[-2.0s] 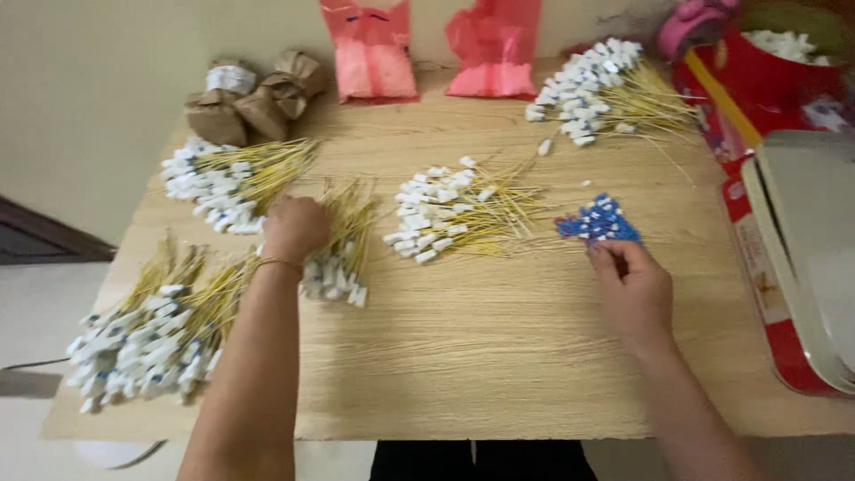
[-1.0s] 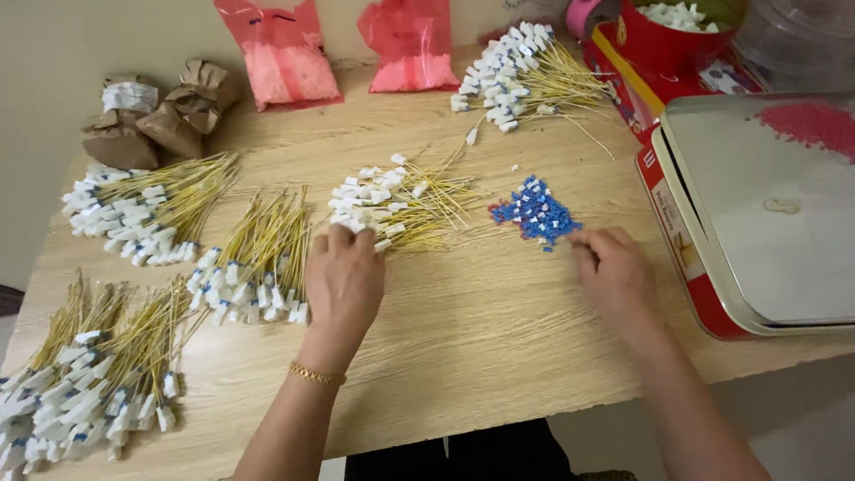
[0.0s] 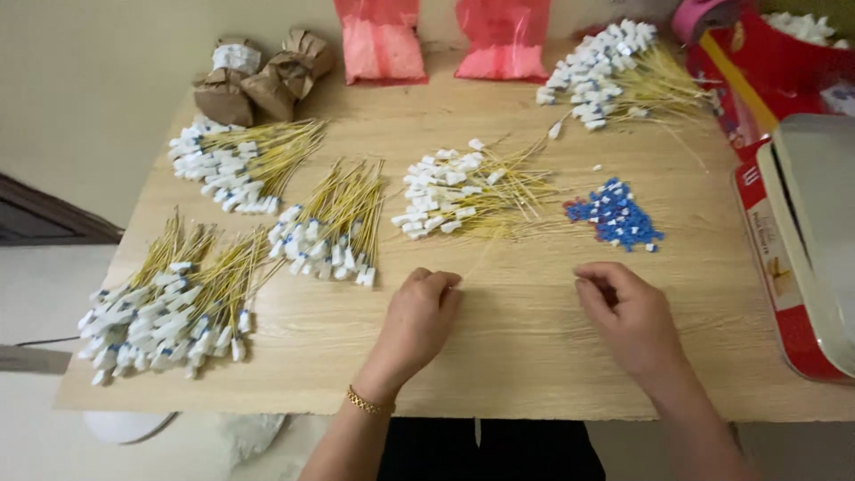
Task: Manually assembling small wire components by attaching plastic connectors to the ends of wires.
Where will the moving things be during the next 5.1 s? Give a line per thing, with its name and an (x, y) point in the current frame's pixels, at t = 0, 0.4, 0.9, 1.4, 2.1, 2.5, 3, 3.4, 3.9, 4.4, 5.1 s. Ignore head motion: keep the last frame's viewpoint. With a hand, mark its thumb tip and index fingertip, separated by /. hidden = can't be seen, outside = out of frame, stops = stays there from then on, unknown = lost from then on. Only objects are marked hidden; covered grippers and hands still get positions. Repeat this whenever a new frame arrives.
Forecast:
yellow wire with white connector: (478, 261) (498, 271) (509, 273) (513, 273) (529, 278) (493, 307) (513, 302) stops
yellow wire with white connector: hidden hidden hidden hidden hidden hidden hidden hidden (488, 213) (527, 261) (529, 270)
small blue plastic clip: (550, 288) (500, 304) (503, 303) (501, 303) (499, 303) (486, 311) (476, 317) stops
small blue plastic clip: hidden hidden hidden hidden hidden hidden hidden hidden hidden (550, 297) (514, 309)
left hand: (457, 295)/(458, 284) (482, 321)/(484, 308) (490, 319)/(490, 296) (505, 337)/(518, 307) (493, 321)/(507, 300) (482, 321)/(489, 298) (467, 192)/(453, 181) (452, 184)/(447, 184) (477, 225)/(476, 209) (495, 311)/(504, 299) (517, 336)/(520, 318)
right hand: (585, 289)/(578, 277) (506, 318)/(502, 303) (511, 307)/(506, 302) (505, 313)/(501, 306) (509, 323)/(501, 306) (517, 328)/(499, 306) (615, 299)/(606, 282) (668, 264)/(669, 252) (632, 254)/(640, 254) (558, 306)/(546, 288) (519, 318)/(515, 306)

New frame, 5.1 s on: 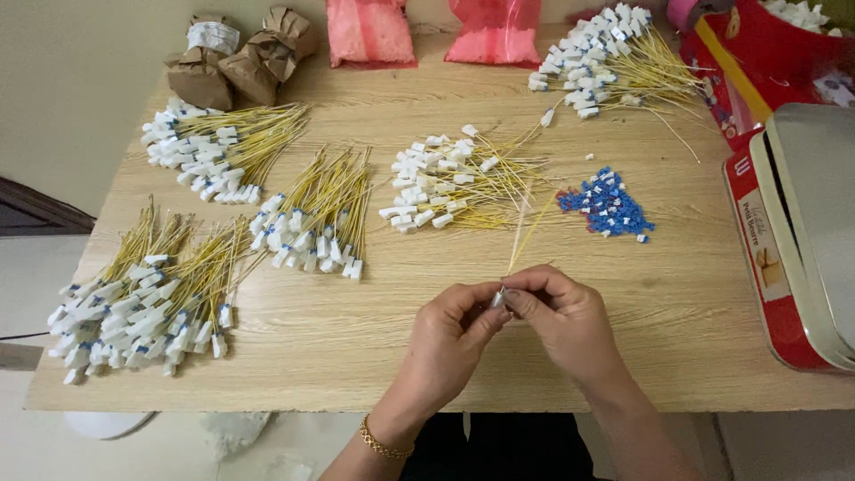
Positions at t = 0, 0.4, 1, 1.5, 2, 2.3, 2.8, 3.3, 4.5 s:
yellow wire with white connector: (518, 251) (515, 253) (466, 271) (490, 279) stops
yellow wire with white connector: hidden hidden hidden hidden hidden hidden hidden (497, 168) (504, 200)
small blue plastic clip: (504, 291) (500, 289) (477, 292) (459, 295) stops
small blue plastic clip: hidden hidden hidden hidden hidden hidden hidden (630, 223) (491, 242)
left hand: (506, 315)/(510, 298) (496, 306)/(504, 292) (459, 280)/(460, 273) (443, 242)/(448, 226) (469, 178)/(464, 169) (486, 166)/(477, 167) (463, 157)/(454, 151) (470, 157)/(472, 145) (497, 261)/(487, 240)
right hand: (509, 299)/(504, 287) (507, 305)/(495, 285) (650, 250)/(649, 238) (643, 239)/(650, 235) (648, 248)/(656, 243) (644, 245)/(655, 239) (653, 245)/(660, 247) (635, 235)/(633, 223) (491, 248)/(485, 235)

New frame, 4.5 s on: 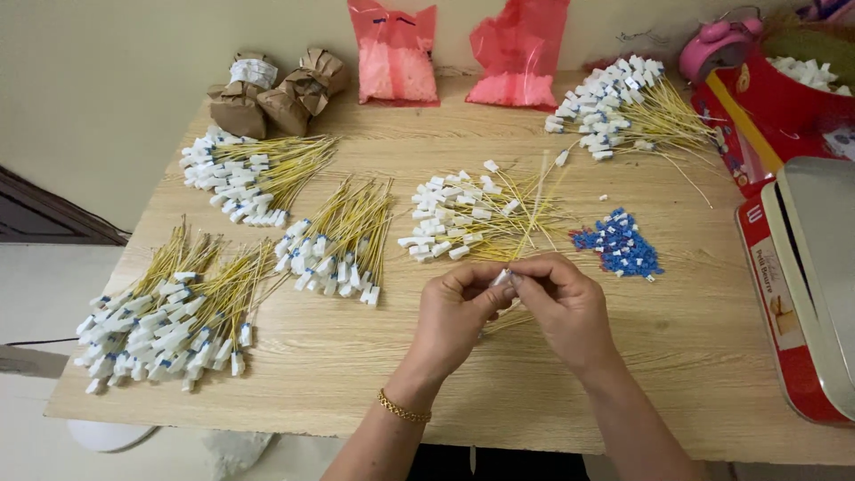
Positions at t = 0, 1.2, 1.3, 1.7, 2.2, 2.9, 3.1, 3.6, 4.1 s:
yellow wire with white connector: (524, 234) (518, 240) (522, 246) (498, 287) (498, 287) (498, 287) (498, 287) hidden hidden
yellow wire with white connector: hidden hidden hidden hidden hidden (491, 176) (490, 171) (538, 232) (528, 237)
small blue plastic clip: (509, 273) (500, 276) (498, 277) (474, 309) (474, 309) (474, 309) (474, 309) hidden hidden
left hand: (516, 293)/(506, 271) (511, 288)/(509, 270) (508, 292)/(500, 272) (475, 279)/(474, 272) (510, 209)/(495, 202) (485, 174)/(485, 177) (478, 162)/(482, 159) (510, 280)/(500, 261) (520, 302)/(509, 275)
right hand: (511, 280)/(506, 267) (514, 287)/(501, 274) (522, 287)/(510, 274) (661, 276)/(668, 268) (660, 272)/(668, 268) (679, 261)/(682, 249) (661, 253)/(657, 241) (516, 277)/(516, 263) (512, 277)/(510, 273)

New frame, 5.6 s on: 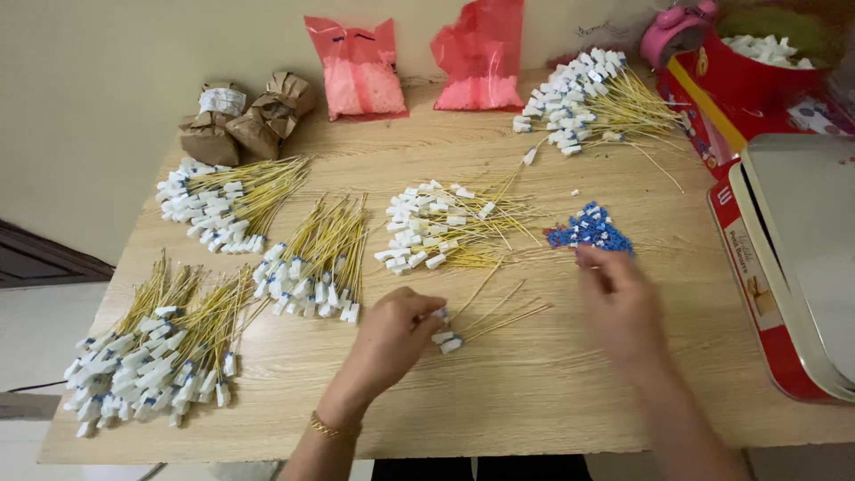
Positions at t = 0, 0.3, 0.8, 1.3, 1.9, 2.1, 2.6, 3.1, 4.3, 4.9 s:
yellow wire with white connector: hidden hidden hidden (494, 189) (524, 252) (519, 247) (516, 247) (511, 243) (525, 260) (519, 251)
small blue plastic clip: hidden hidden hidden hidden (524, 283) (502, 286) (506, 285) (502, 287) (501, 292) (488, 287)
left hand: (442, 322)/(447, 307) (470, 241)/(465, 230) (504, 199)/(495, 196) (473, 190)/(474, 188) (479, 287)/(480, 265) (497, 301)/(490, 273) (493, 308)/(489, 284) (500, 304)/(492, 282) (505, 311)/(498, 287) (498, 299)/(496, 277)
right hand: (585, 276)/(578, 258) (641, 279)/(640, 264) (642, 272)/(631, 262) (631, 282)/(634, 275) (531, 283)/(517, 269) (505, 291)/(502, 275) (514, 289)/(507, 279) (513, 290)/(506, 278) (499, 290)/(504, 287) (505, 290)/(489, 284)

